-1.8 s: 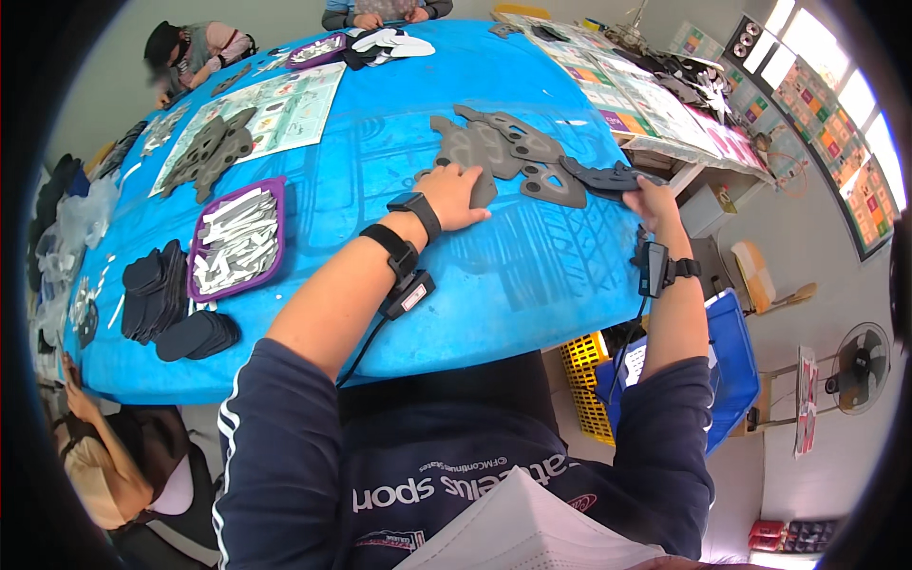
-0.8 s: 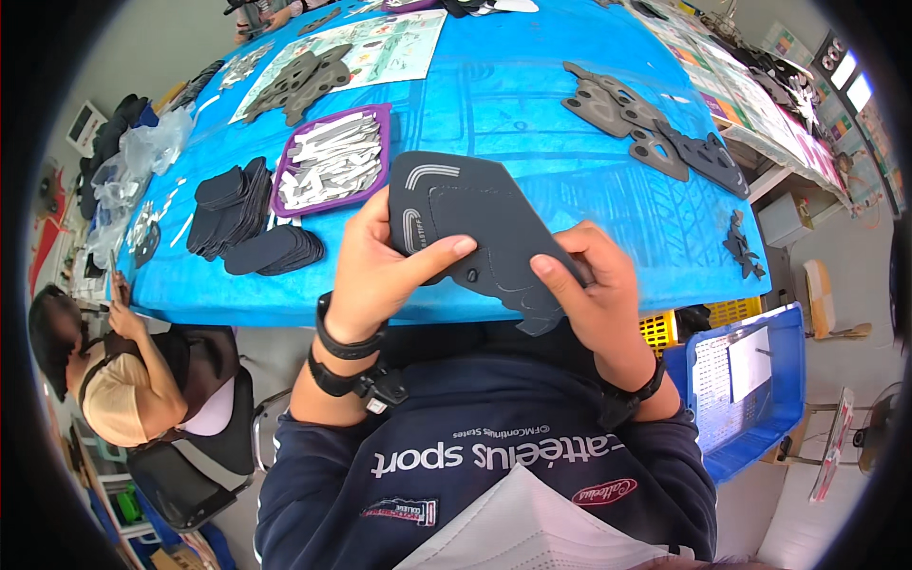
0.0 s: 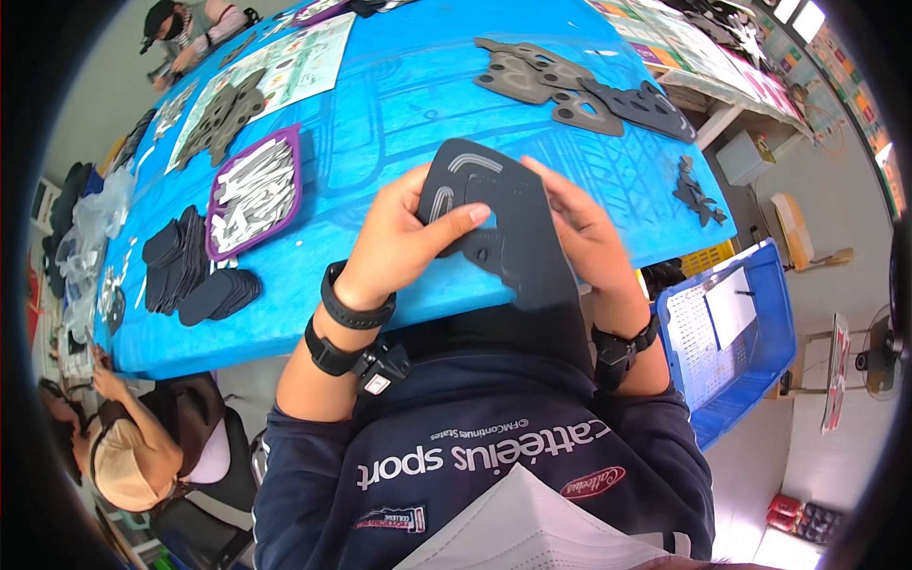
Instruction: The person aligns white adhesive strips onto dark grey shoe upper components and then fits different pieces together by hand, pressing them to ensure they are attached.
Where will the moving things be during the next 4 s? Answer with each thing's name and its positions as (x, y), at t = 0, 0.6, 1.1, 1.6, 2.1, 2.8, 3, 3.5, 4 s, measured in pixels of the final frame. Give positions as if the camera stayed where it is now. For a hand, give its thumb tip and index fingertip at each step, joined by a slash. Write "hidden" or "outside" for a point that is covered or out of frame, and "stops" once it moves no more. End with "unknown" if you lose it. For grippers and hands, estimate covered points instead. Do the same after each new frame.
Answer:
dark grey shoe upper with cut-outs: (506, 228) (565, 271) (498, 287) (507, 270) (521, 205) (469, 227) (466, 243) (470, 309) (424, 250)
small dark cut-out scrap: (487, 217) (638, 187) (705, 179) hidden hidden hidden hidden hidden hidden
small dark cut-out scrap: hidden hidden hidden hidden hidden hidden hidden (535, 227) (695, 181)
left hand: (479, 213)/(479, 181) (510, 271)/(521, 255) (428, 274)/(437, 248) (453, 263)/(462, 233) (462, 264)/(408, 165) (474, 277)/(457, 241) (476, 292)/(465, 265) (457, 292)/(455, 270) (428, 279)/(416, 252)
right hand: (540, 213)/(522, 175) (601, 247)/(604, 237) (709, 194)/(709, 188) (661, 200)/(662, 185) (539, 251)/(542, 226) (551, 259)/(530, 240) (550, 244)/(528, 225) (572, 220)/(570, 215) (697, 181)/(697, 172)

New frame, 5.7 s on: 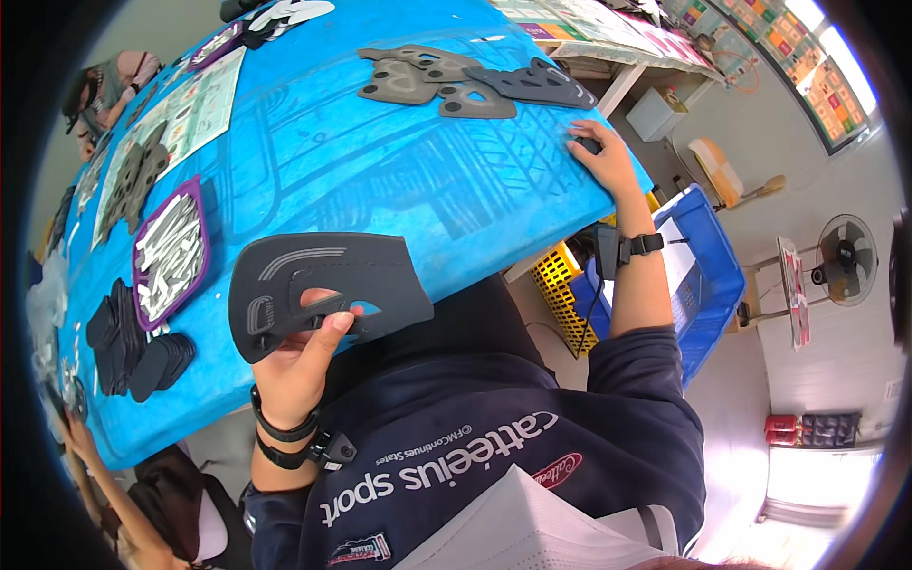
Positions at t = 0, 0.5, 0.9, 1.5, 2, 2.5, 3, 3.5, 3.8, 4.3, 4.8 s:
dark grey shoe upper with cut-outs: (335, 289) (340, 287) (337, 290) (328, 246) (342, 208) (304, 225) (365, 220) (351, 246) (360, 235) (217, 296) (230, 251)
small dark cut-out scrap: hidden hidden hidden hidden hidden hidden hidden hidden hidden (459, 189) (596, 136)
left hand: (342, 323)/(328, 293) (351, 323)/(335, 290) (349, 324)/(335, 291) (337, 295)/(313, 255) (357, 312)/(319, 242) (341, 305)/(331, 283) (361, 312)/(361, 284) (357, 318)/(368, 287) (365, 315)/(378, 290) (299, 341)/(300, 310) (259, 327)/(274, 316)
right hand: (568, 148)/(573, 126) (617, 131)/(611, 100) (606, 152)/(596, 113) (443, 313)/(432, 258) (393, 293)/(399, 284) (395, 302)/(375, 266) (390, 294)/(371, 283) (391, 301)/(366, 288) (393, 312)/(371, 296) (456, 210)/(455, 217) (594, 138)/(597, 137)

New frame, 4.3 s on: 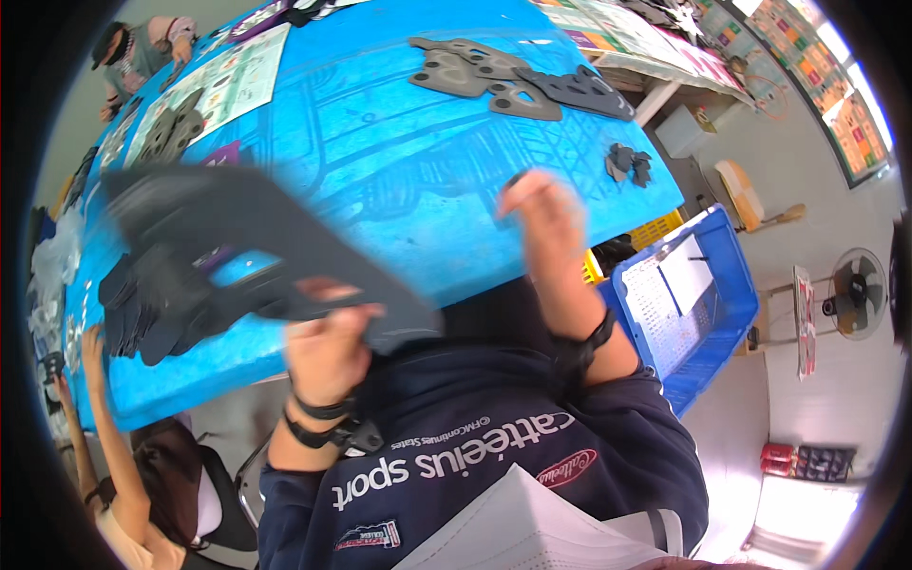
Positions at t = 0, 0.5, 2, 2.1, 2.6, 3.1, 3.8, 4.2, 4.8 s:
dark grey shoe upper with cut-outs: (264, 256) (277, 215) (452, 102) (454, 106) (422, 140) (337, 227) (369, 241) (379, 238) (377, 240)
small dark cut-out scrap: (514, 181) (634, 147) hidden hidden hidden hidden hidden hidden hidden
left hand: (348, 311)/(352, 280) (300, 295)/(316, 286) (201, 257)/(193, 238) (204, 262)/(195, 247) (199, 260)/(205, 239) (355, 295)/(346, 266) (324, 293)/(306, 291) (334, 300)/(315, 291) (327, 300)/(311, 291)
right hand: (509, 201)/(508, 208) (633, 148)/(635, 149) (539, 182)/(539, 176) (545, 187)/(544, 178) (530, 184)/(531, 170) (447, 234)/(443, 190) (427, 222)/(462, 145) (427, 232)/(448, 162) (422, 247)/(438, 170)

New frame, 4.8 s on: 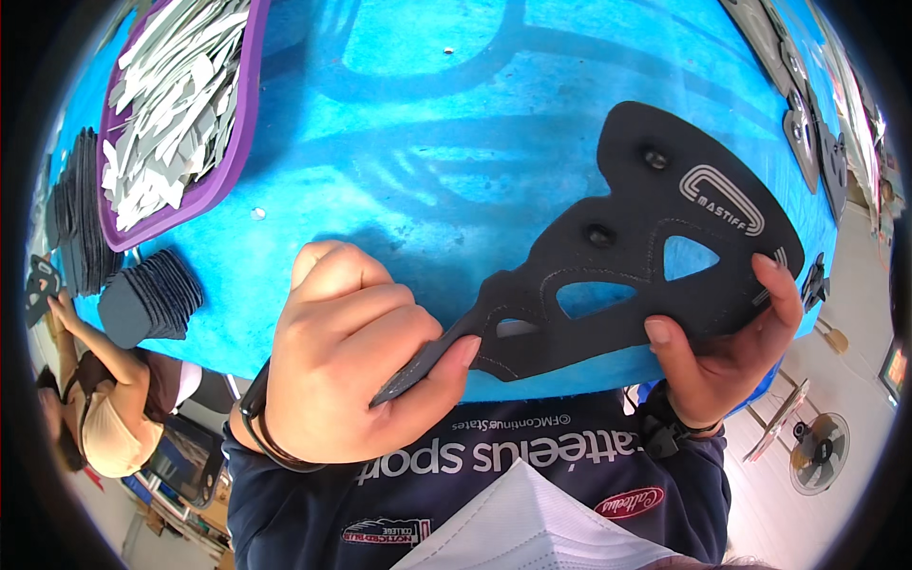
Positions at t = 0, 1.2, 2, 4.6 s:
dark grey shoe upper with cut-outs: (596, 302) (551, 337) (756, 123) (689, 188)
left hand: (439, 347)/(415, 344) (457, 385)/(405, 344) (178, 3)/outside unknown
right hand: (643, 327)/(759, 255) (695, 345)/(764, 290) (789, 267)/(790, 260) (775, 336)/(792, 303)

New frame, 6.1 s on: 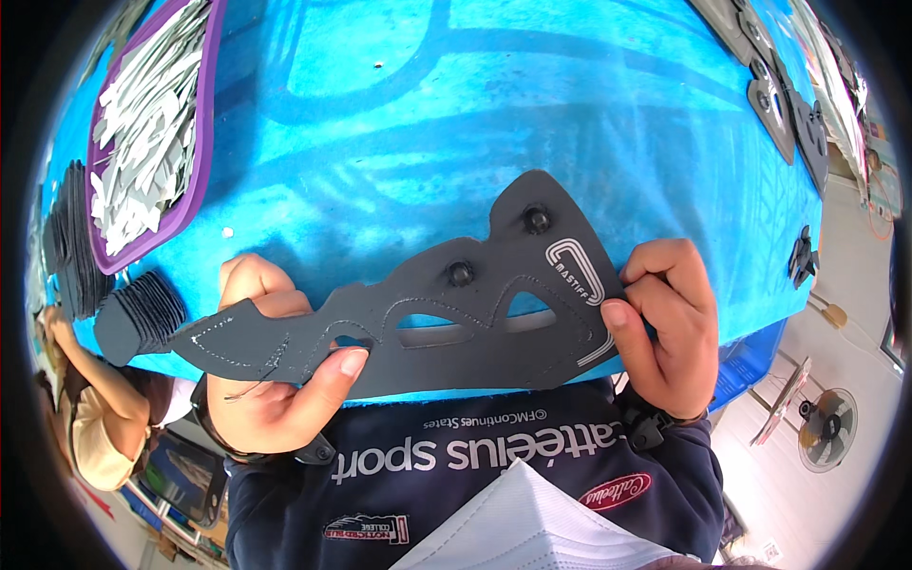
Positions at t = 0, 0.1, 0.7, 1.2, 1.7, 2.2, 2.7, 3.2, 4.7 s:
dark grey shoe upper with cut-outs: (435, 328) (435, 327) (429, 324) (424, 320) (430, 314) (447, 389) (468, 494) (466, 463) (535, 473)
long white adhesive strip: (453, 333) (453, 333) (453, 333) (453, 333) (448, 325) (473, 394) (485, 484) (479, 456) (528, 467)
left hand: (345, 353)/(328, 343) (345, 351)/(326, 340) (338, 350)/(327, 336) (344, 339)/(326, 326) (350, 328)/(335, 327) (379, 427)/(353, 376) (436, 516)/(388, 498) (476, 491)/(398, 416) (325, 485)/(300, 452)
right hand: (601, 309)/(625, 308) (601, 309)/(624, 305) (594, 309)/(618, 304) (596, 306)/(623, 306) (604, 308)/(632, 315) (587, 407)/(628, 336) (580, 479)/(627, 435) (525, 460)/(553, 449) (688, 431)/(701, 394)

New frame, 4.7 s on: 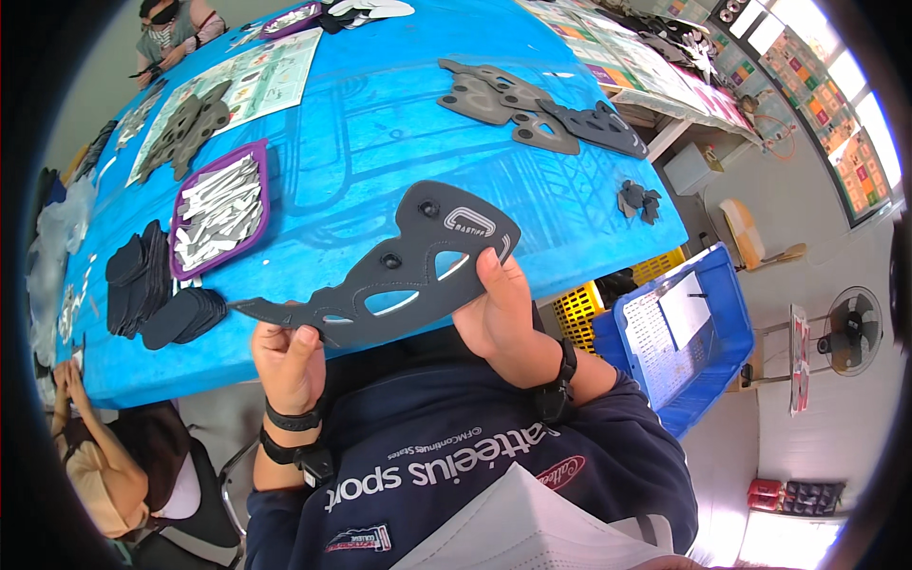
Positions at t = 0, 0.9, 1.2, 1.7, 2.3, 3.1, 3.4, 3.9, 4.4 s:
dark grey shoe upper with cut-outs: (395, 292) (525, 218) (521, 224) (519, 217) (462, 230) (379, 302) (382, 283) (515, 178) (385, 258)
long white adhesive strip: (398, 304) (529, 225) (525, 232) (523, 225) (473, 235) (375, 309) (376, 299) (379, 282) (383, 265)
oval pad, dark with white backing: (170, 319) (170, 319) (182, 311) (254, 297) (362, 296) (357, 295) (357, 295) (364, 306) (287, 288)
left hand: (299, 324)/(293, 298) (197, 334)/(176, 291) (187, 337)/(174, 285) (256, 350)/(199, 306) (369, 336)/(347, 281) (330, 346)/(313, 341) (327, 326)/(310, 314) (343, 349)/(336, 300) (290, 369)/(241, 302)
right hand: (481, 262)/(466, 238) (560, 231)/(567, 205) (546, 244)/(558, 214) (550, 231)/(579, 191) (499, 240)/(516, 196) (441, 249)/(450, 240) (469, 225)/(478, 217) (555, 216)/(570, 200) (427, 278)/(422, 197)

